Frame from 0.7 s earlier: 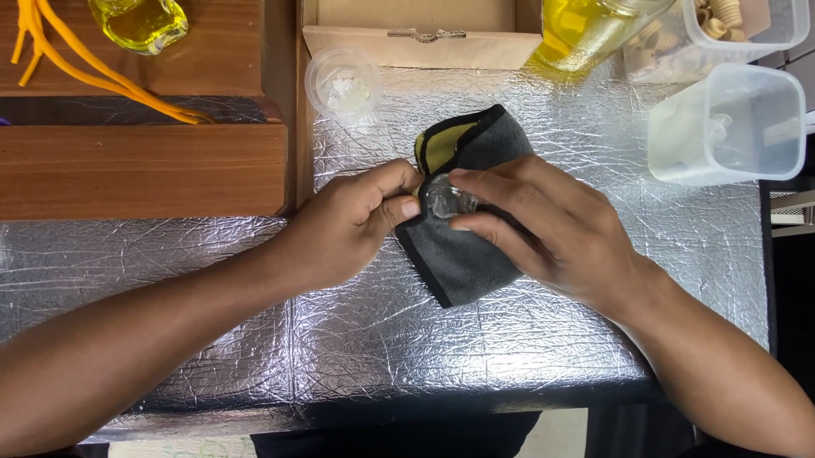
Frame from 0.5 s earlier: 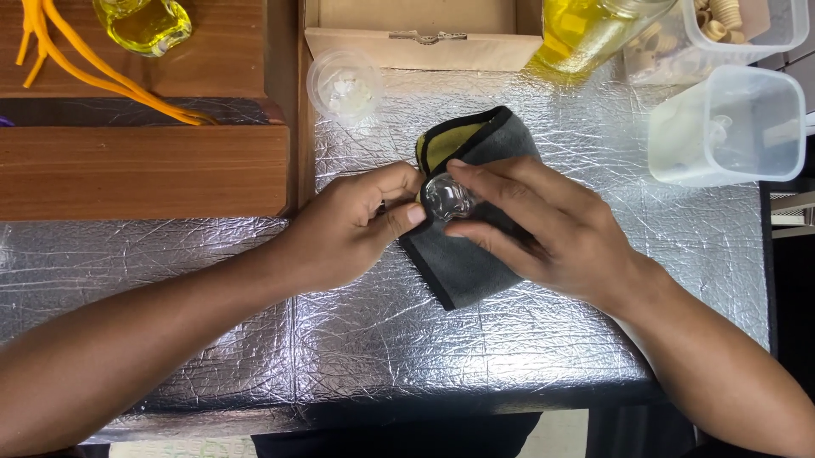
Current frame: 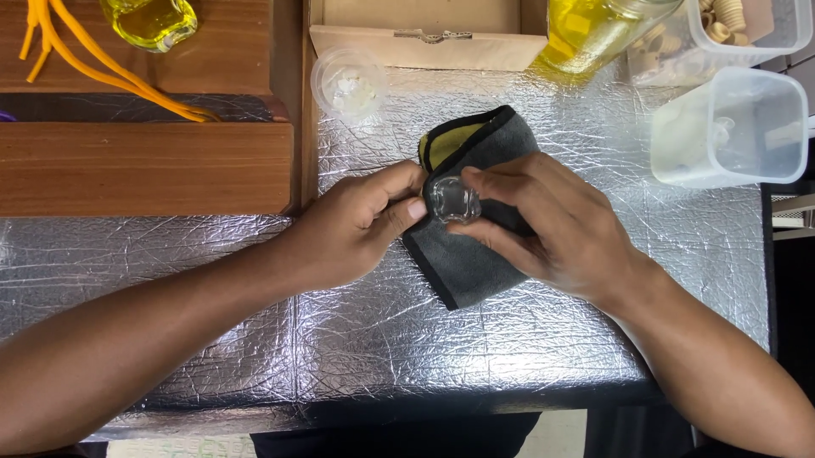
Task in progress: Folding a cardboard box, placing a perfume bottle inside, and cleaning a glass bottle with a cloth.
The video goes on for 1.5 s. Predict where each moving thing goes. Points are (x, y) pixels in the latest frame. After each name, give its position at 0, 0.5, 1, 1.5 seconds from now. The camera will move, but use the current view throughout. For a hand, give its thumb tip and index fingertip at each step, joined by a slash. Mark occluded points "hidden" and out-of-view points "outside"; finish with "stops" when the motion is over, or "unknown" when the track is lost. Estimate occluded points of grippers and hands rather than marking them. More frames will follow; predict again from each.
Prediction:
left hand: (426, 209)/(430, 217) (423, 203)/(432, 215) (428, 212)/(416, 223) (420, 192)/(423, 218)
right hand: (453, 240)/(474, 183) (463, 218)/(453, 202) (450, 236)/(487, 206) (462, 218)/(461, 186)

